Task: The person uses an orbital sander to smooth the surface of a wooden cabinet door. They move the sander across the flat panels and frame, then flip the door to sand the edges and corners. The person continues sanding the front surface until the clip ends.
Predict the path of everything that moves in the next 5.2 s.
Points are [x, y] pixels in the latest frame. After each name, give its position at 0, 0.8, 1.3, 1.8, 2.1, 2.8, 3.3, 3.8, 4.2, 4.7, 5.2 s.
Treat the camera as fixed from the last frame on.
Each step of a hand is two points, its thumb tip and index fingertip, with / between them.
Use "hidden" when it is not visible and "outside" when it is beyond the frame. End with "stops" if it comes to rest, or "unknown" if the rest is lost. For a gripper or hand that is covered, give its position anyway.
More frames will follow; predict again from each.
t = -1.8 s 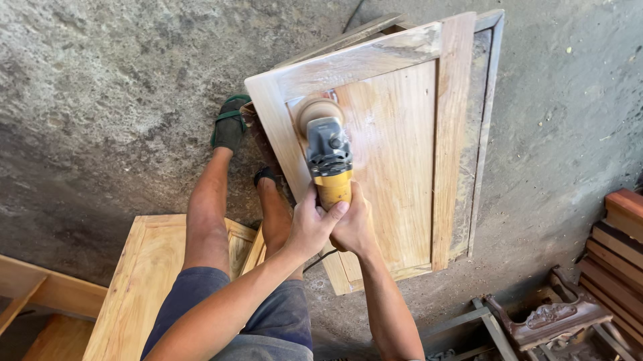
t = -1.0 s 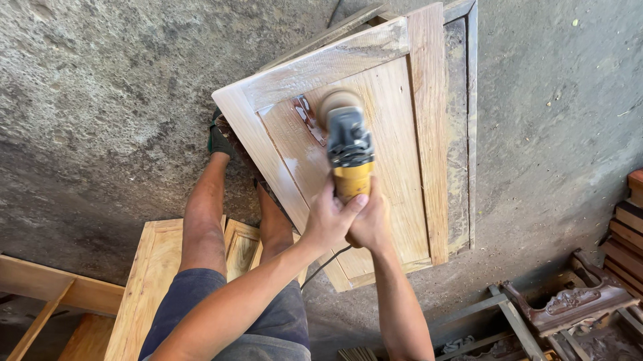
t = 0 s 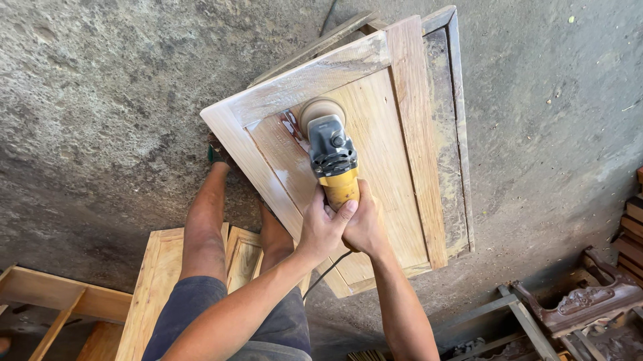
yellow and black power sander: [333, 157] [369, 145] [383, 158] [386, 162] [387, 146] [375, 171] [395, 217] [390, 162] [388, 136] [396, 164] [391, 168]
left hand: [356, 202]/[340, 175] [385, 193]/[367, 162] [381, 203]/[370, 170] [385, 201]/[374, 165] [384, 191]/[374, 148] [370, 211]/[359, 176] [390, 248]/[384, 211] [381, 202]/[377, 160] [386, 182]/[377, 138] [395, 206]/[392, 168] [389, 213]/[382, 180]
right hand: [326, 207]/[346, 186] [350, 193]/[374, 175] [352, 194]/[366, 185] [352, 190]/[365, 181] [352, 178]/[364, 169] [348, 199]/[356, 191] [366, 228]/[369, 226] [354, 184]/[365, 180] [353, 166]/[367, 162] [357, 185]/[364, 184] [359, 196]/[370, 187]

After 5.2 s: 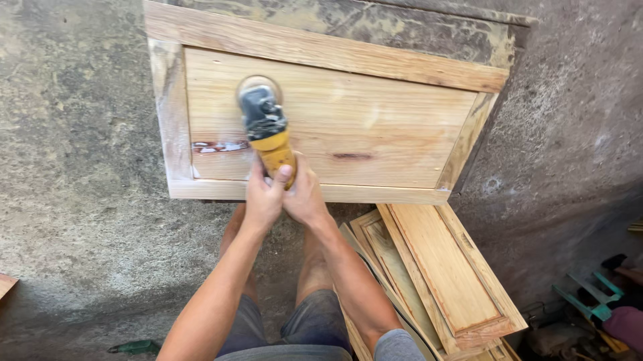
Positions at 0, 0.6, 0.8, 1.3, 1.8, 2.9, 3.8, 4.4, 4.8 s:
yellow and black power sander: [267, 127] [400, 143] [374, 141] [432, 145] [445, 143] [405, 130] [230, 142] [286, 150] [324, 147]
left hand: [293, 167]/[278, 141] [405, 183]/[375, 151] [388, 183]/[361, 153] [441, 186]/[411, 154] [454, 183]/[427, 150] [417, 169]/[389, 136] [249, 180]/[228, 154] [300, 189]/[277, 162] [331, 187]/[306, 157]
right hand: [273, 175]/[288, 153] [378, 182]/[391, 174] [360, 184]/[373, 167] [411, 184]/[424, 174] [425, 181]/[437, 171] [389, 171]/[397, 155] [240, 187]/[256, 168] [282, 193]/[299, 177] [316, 186]/[328, 175]

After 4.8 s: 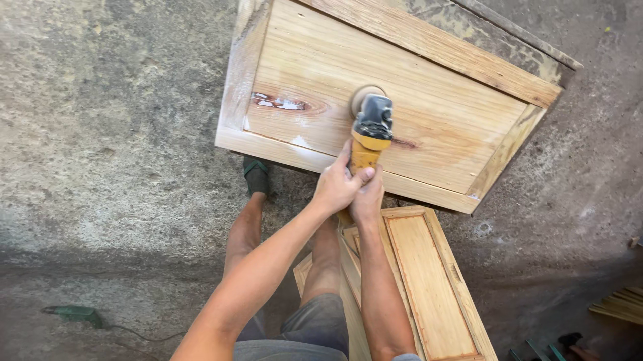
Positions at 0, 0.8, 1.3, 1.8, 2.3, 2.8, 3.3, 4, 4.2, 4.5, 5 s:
yellow and black power sander: [371, 130] [382, 131] [430, 147] [283, 117] [282, 127] [337, 132] [308, 135] [388, 152] [364, 143] [298, 123] [386, 142]
left hand: [372, 171]/[349, 137] [395, 170]/[370, 140] [427, 185]/[405, 150] [297, 161]/[276, 134] [293, 168]/[275, 140] [341, 171]/[320, 142] [312, 172]/[292, 147] [388, 190]/[372, 155] [367, 181]/[347, 147] [312, 163]/[292, 140] [393, 183]/[369, 152]
right hand: [351, 169]/[364, 162] [365, 171]/[380, 166] [399, 180]/[413, 176] [280, 165]/[297, 153] [277, 173]/[295, 157] [324, 173]/[343, 158] [295, 176]/[311, 164] [371, 185]/[383, 174] [350, 179]/[362, 168] [294, 168]/[308, 157] [367, 182]/[384, 175]

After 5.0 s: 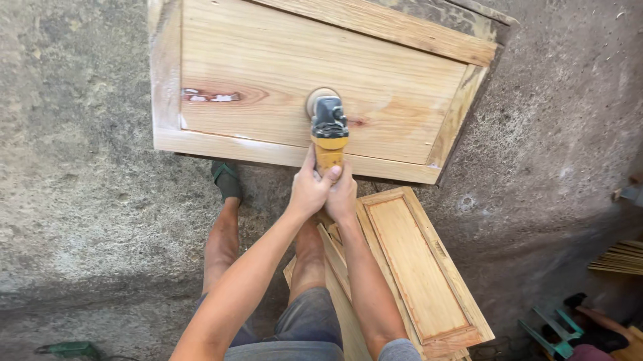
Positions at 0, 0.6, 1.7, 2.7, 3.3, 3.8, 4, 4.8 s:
yellow and black power sander: [329, 130] [322, 144] [222, 110] [381, 126] [340, 117] [252, 112] [321, 118] [425, 120]
left hand: [339, 170]/[314, 143] [344, 177]/[326, 155] [243, 148]/[233, 127] [398, 162]/[373, 134] [351, 156]/[323, 130] [274, 147]/[258, 122] [338, 149]/[313, 123] [437, 158]/[410, 130]
right hand: [318, 174]/[336, 164] [322, 182]/[334, 168] [231, 156]/[249, 142] [370, 167]/[381, 156] [330, 160]/[343, 153] [255, 159]/[273, 142] [311, 158]/[327, 147] [402, 157]/[404, 150]

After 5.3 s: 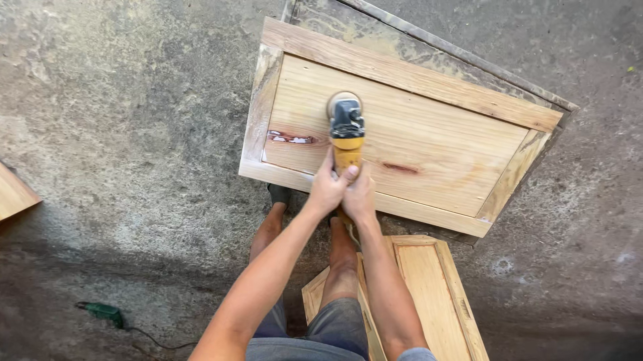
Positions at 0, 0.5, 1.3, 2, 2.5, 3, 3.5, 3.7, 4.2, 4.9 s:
yellow and black power sander: [347, 132] [345, 143] [462, 178] [309, 166] [293, 161] [308, 170] [343, 174] [383, 184] [384, 180] [291, 172]
left hand: [358, 167]/[337, 140] [350, 173]/[334, 147] [456, 212]/[437, 177] [313, 201]/[297, 176] [298, 195]/[283, 172] [314, 203]/[298, 178] [353, 209]/[334, 184] [390, 218]/[371, 189] [387, 216]/[368, 187] [303, 205]/[286, 184]
right hand: [337, 170]/[354, 163] [333, 177]/[348, 169] [436, 203]/[440, 197] [308, 204]/[322, 197] [292, 200]/[307, 190] [302, 207]/[320, 197] [336, 211]/[352, 200] [371, 217]/[387, 208] [372, 214]/[385, 207] [292, 210]/[307, 197]

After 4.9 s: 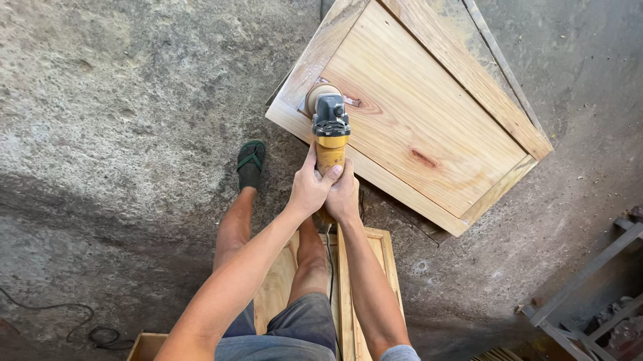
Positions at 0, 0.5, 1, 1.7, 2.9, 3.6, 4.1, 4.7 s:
yellow and black power sander: [330, 128] [346, 143] [381, 168] [403, 168] [398, 171] [398, 158] [360, 126] [371, 137]
left hand: [339, 168]/[316, 141] [354, 181]/[334, 152] [386, 203]/[368, 174] [419, 205]/[398, 175] [406, 205]/[383, 177] [404, 194]/[385, 163] [368, 165]/[346, 136] [384, 177]/[371, 153]
right hand: [318, 171]/[334, 161] [333, 181]/[349, 173] [365, 201]/[377, 194] [385, 200]/[396, 195] [382, 202]/[396, 196] [378, 192]/[391, 187] [347, 164]/[359, 160] [366, 176]/[378, 166]

